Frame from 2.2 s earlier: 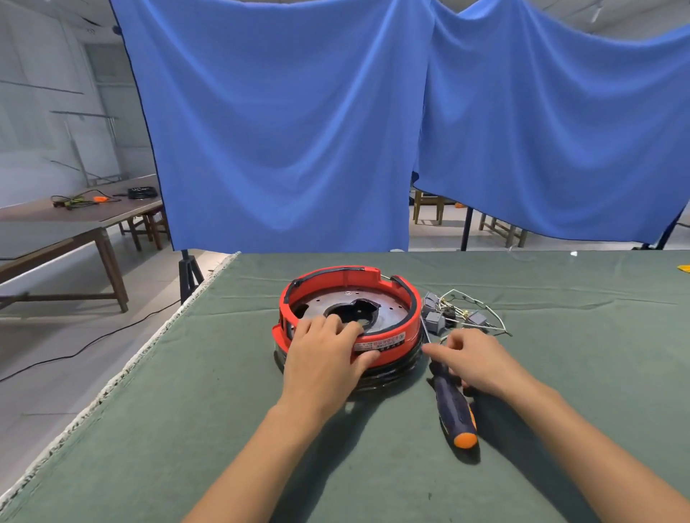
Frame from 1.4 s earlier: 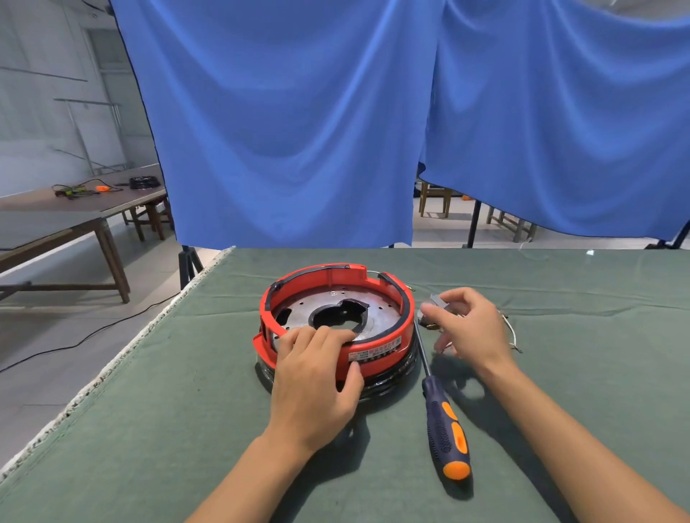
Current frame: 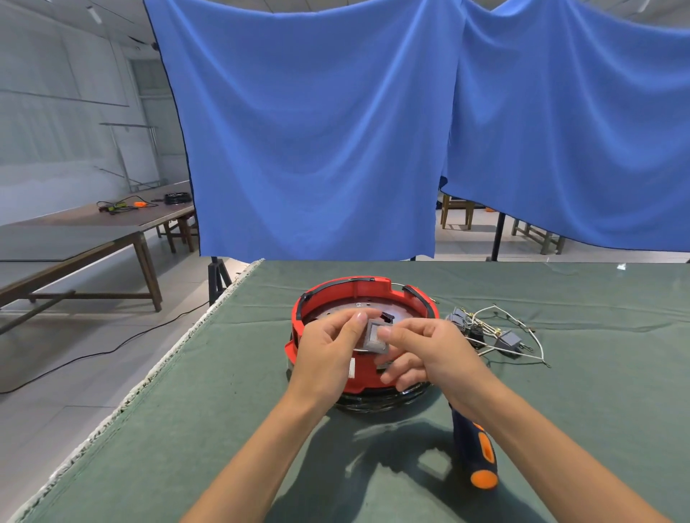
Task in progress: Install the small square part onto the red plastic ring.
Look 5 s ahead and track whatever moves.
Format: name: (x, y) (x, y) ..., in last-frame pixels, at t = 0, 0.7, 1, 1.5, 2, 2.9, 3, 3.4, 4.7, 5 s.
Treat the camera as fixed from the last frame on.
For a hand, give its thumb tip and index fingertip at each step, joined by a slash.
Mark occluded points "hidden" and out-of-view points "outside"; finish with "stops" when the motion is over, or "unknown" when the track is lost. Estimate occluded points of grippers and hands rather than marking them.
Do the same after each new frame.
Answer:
red plastic ring on black round base: (363, 340) (364, 346) (364, 344) (363, 323) (317, 348) (339, 351) (337, 353) (339, 344) (315, 359) (313, 361)
small gray square socket: (374, 336) (417, 313) (432, 314) (410, 316) (415, 315) (401, 337) (398, 338) (401, 331) (365, 375) (368, 391)
left hand: (359, 312)/(381, 314) (325, 358)/(339, 349) (383, 357)/(369, 352) (340, 302)/(341, 312) (385, 342)/(368, 342) (362, 377)/(351, 367) (348, 383)/(340, 370) (337, 348)/(348, 343) (301, 345)/(290, 376) (324, 355)/(332, 366)
right hand: (375, 328)/(375, 343) (418, 306)/(420, 309) (428, 304)/(428, 311) (408, 303)/(417, 314) (414, 305)/(417, 311) (399, 327)/(404, 333) (397, 328)/(401, 334) (399, 321)/(402, 328) (364, 372)/(370, 361) (373, 394)/(372, 378)

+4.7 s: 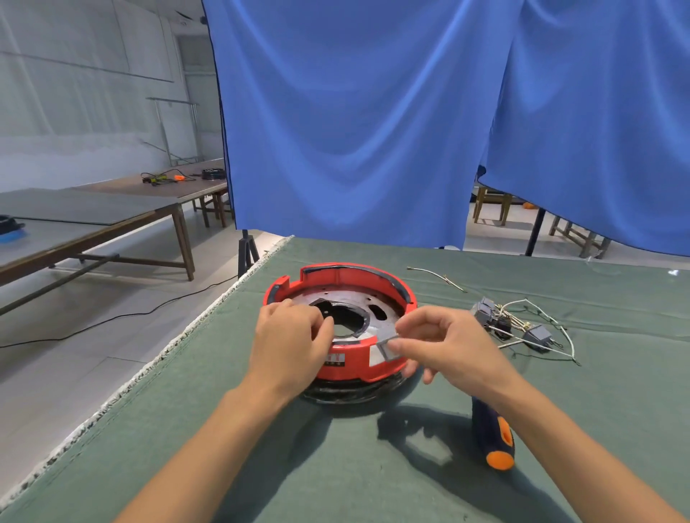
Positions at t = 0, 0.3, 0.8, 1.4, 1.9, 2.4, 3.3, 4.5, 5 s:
red plastic ring on black round base: (341, 329) (340, 330) (344, 329) (343, 328) (346, 328) (347, 329) (354, 326) (381, 290) (371, 295)
small gray square socket: (390, 347) (391, 362) (384, 355) (380, 356) (380, 357) (378, 360) (376, 358) hidden hidden
small gray square socket: (481, 315) (481, 315) (481, 315) (481, 315) (481, 315) (481, 315) (481, 315) (481, 307) (442, 308)
left hand: (328, 315)/(316, 342) (351, 325)/(358, 337) (391, 367)/(374, 338) (396, 367)/(368, 342) (389, 364)/(367, 346) (383, 360)/(364, 342) (369, 329)/(364, 343) (406, 295)/(405, 302) (401, 302)/(402, 300)
right hand: (388, 345)/(395, 335) (396, 367)/(395, 352) (387, 360)/(385, 350) (389, 368)/(398, 372) (385, 358)/(390, 360) (381, 355)/(380, 334) (380, 358)/(390, 338) (475, 307)/(489, 309) (432, 310)/(450, 305)

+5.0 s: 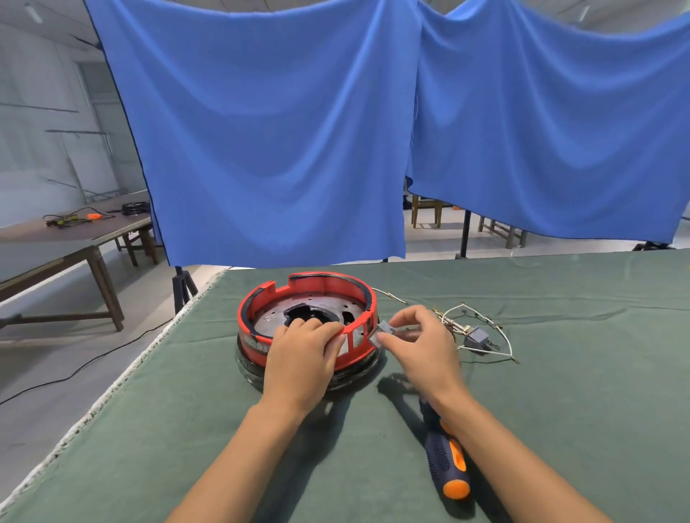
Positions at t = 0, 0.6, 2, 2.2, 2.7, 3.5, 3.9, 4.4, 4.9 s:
red plastic ring on black round base: (308, 329) (278, 336) (254, 342) (255, 340) (252, 341) (253, 342) (254, 342) (265, 341) (287, 338)
small gray square socket: hidden (282, 362) (266, 367) (263, 367) (262, 366) (260, 368) (262, 369) (265, 370) (308, 359)
small gray square socket: (382, 333) (331, 350) (287, 364) (284, 369) (288, 361) (285, 361) (284, 361) (289, 363) (328, 352)
left hand: (340, 332)/(343, 328) (291, 372)/(297, 345) (277, 371)/(280, 340) (272, 374)/(277, 344) (281, 368)/(266, 348) (284, 362)/(266, 350) (282, 359)/(266, 350) (286, 358)/(272, 351) (320, 349)/(320, 333)
right hand: (374, 335)/(390, 328) (332, 357)/(333, 339) (290, 380)/(295, 356) (289, 379)/(288, 360) (296, 370)/(302, 360) (294, 364)/(293, 355) (289, 363)/(284, 330) (293, 359)/(294, 343) (336, 339)/(330, 318)

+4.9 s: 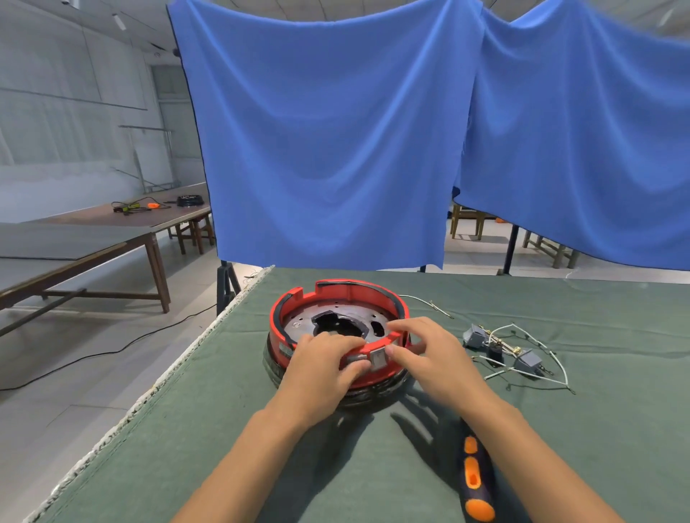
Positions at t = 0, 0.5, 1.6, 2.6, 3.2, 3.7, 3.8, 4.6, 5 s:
red plastic ring on black round base: (339, 340) (348, 336) (363, 322) (355, 317) (358, 320) (358, 319) (361, 321) stops
small gray square socket: (378, 358) (389, 356) (395, 340) (378, 334) (377, 341) stops
small gray square socket: (474, 338) (474, 338) (470, 336) (417, 339) (405, 343) (404, 342) (399, 344) stops
left hand: (370, 354)/(370, 338) (377, 353)/(380, 338) (403, 336)/(397, 328) (364, 333)/(378, 313) (389, 359)/(390, 318) (382, 353)/(386, 320) (383, 350)/(383, 322) (395, 342)/(382, 324) (399, 345)/(384, 326)
right hand: (386, 346)/(380, 324) (399, 350)/(386, 336) (469, 329)/(475, 326) (419, 336)/(426, 328) (409, 348)/(409, 331) (408, 346)/(409, 330) (404, 349)/(401, 333) (405, 343)/(404, 334) (404, 341)/(398, 335)

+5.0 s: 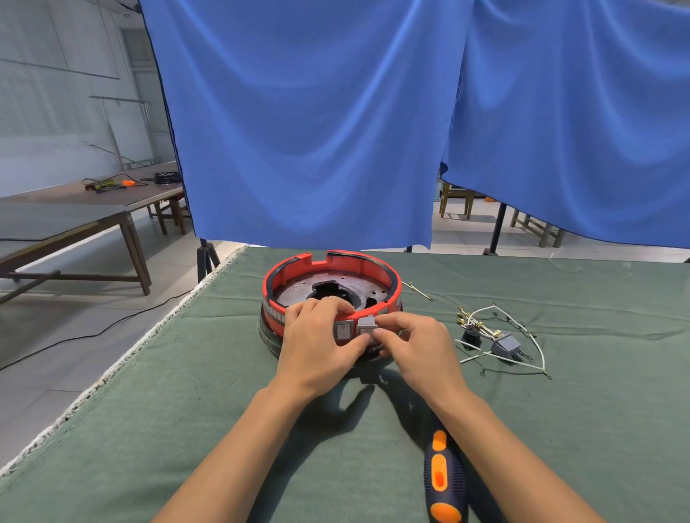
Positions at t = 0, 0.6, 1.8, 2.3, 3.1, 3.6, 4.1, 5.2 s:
small gray square socket: (367, 328) (367, 325) (384, 332) (385, 333) hidden hidden hidden (376, 339)
small gray square socket: (506, 347) (506, 347) hidden (504, 343) (424, 327) (401, 329) (418, 325) (381, 308)
left hand: (368, 332)/(353, 311) (371, 327)/(354, 312) (388, 330)/(374, 319) (385, 333)/(373, 320) (381, 326)/(368, 327) (378, 325)/(380, 313) (382, 330)/(380, 316) (378, 295)/(387, 302)
right hand: (375, 327)/(369, 321) (371, 326)/(373, 296) (469, 317)/(469, 314) (495, 345)/(507, 332) (421, 351)/(420, 318) (393, 348)/(390, 313) (393, 329)/(419, 317) (384, 310)/(383, 298)

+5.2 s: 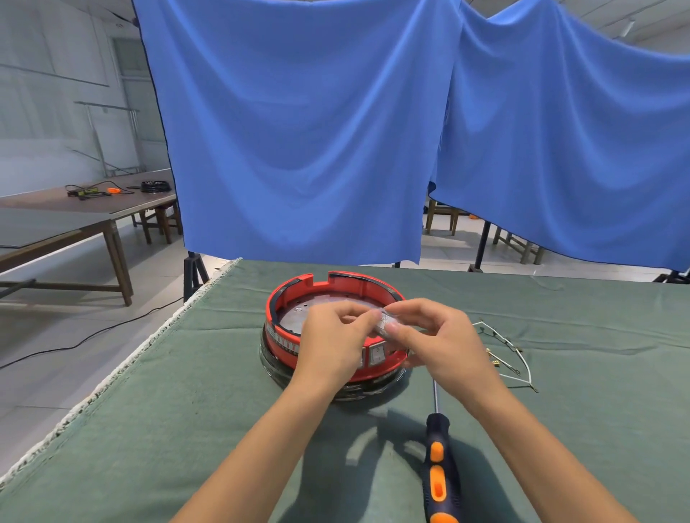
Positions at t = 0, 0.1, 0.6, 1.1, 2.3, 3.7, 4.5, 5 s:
red plastic ring on black round base: (335, 333) (335, 333) (336, 332) (334, 336) (333, 335) (345, 340) (350, 345) (342, 381)
small gray square socket: (375, 353) (375, 353) (377, 353) (360, 358) (357, 360) hidden hidden hidden
small gray square socket: (385, 324) (387, 326) (404, 343) (384, 364) (380, 357) (378, 361) hidden hidden
small black switch: hidden hidden hidden hidden hidden hidden (461, 348) (440, 304)
left hand: (378, 310)/(386, 317) (386, 309)/(392, 315) (381, 344)/(380, 323) (363, 354)/(363, 341) (389, 364)/(371, 336) (383, 359)/(387, 338) (397, 341)/(354, 365) (332, 342)/(322, 366)
right hand: (384, 325)/(382, 313) (385, 334)/(385, 316) (399, 358)/(404, 336) (385, 380)/(384, 360) (381, 359)/(380, 354) (372, 362)/(377, 342) (453, 346)/(457, 341) (438, 307)/(434, 294)

